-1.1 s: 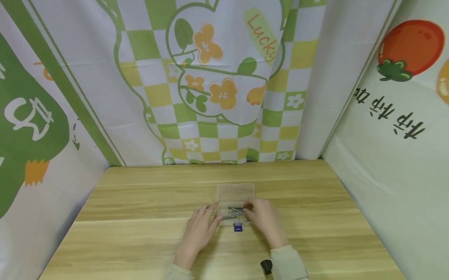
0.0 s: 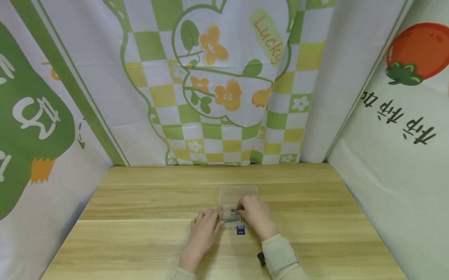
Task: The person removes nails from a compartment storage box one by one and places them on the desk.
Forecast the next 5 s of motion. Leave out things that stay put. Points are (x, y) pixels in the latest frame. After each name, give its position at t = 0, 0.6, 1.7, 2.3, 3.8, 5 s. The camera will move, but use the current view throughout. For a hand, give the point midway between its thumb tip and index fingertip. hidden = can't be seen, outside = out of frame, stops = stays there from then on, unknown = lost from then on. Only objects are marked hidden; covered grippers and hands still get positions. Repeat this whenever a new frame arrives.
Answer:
long metal nail: hidden hidden hidden hidden (269, 211) (299, 232)
right hand: (240, 210) (240, 210) (241, 209) (239, 209) (269, 208) (299, 226)

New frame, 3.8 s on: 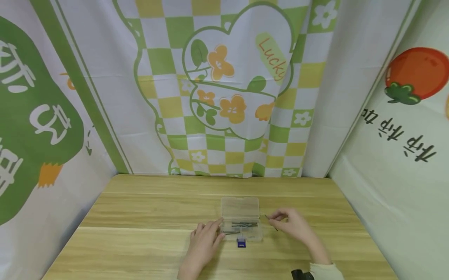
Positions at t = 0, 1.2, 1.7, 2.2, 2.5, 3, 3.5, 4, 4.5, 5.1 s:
long metal nail: (271, 222) (301, 246) (302, 245) (300, 247) (298, 246) (298, 248) stops
right hand: (271, 220) (301, 239) (303, 243) (302, 245) (301, 246) (299, 247) stops

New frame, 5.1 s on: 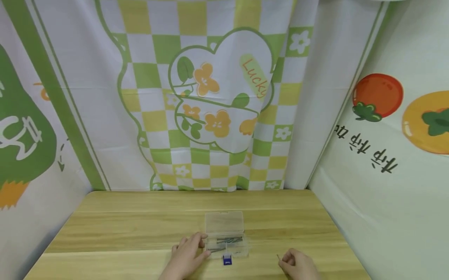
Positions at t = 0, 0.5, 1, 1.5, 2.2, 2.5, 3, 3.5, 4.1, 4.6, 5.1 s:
right hand: (282, 260) (280, 253) (270, 237) (245, 232) (238, 234) (237, 234) (237, 235) (241, 237) (239, 235) stops

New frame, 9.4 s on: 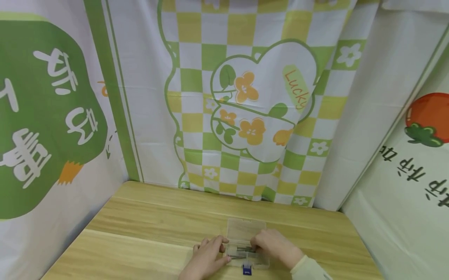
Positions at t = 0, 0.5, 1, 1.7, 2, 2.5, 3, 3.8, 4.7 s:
long metal nail: hidden (250, 248) (253, 245) (258, 245) (260, 244) (271, 249) (281, 256) (296, 265) (312, 279)
right hand: (259, 249) (259, 250) (260, 246) (264, 248) (264, 247) (274, 252) (284, 258) (301, 268) (312, 275)

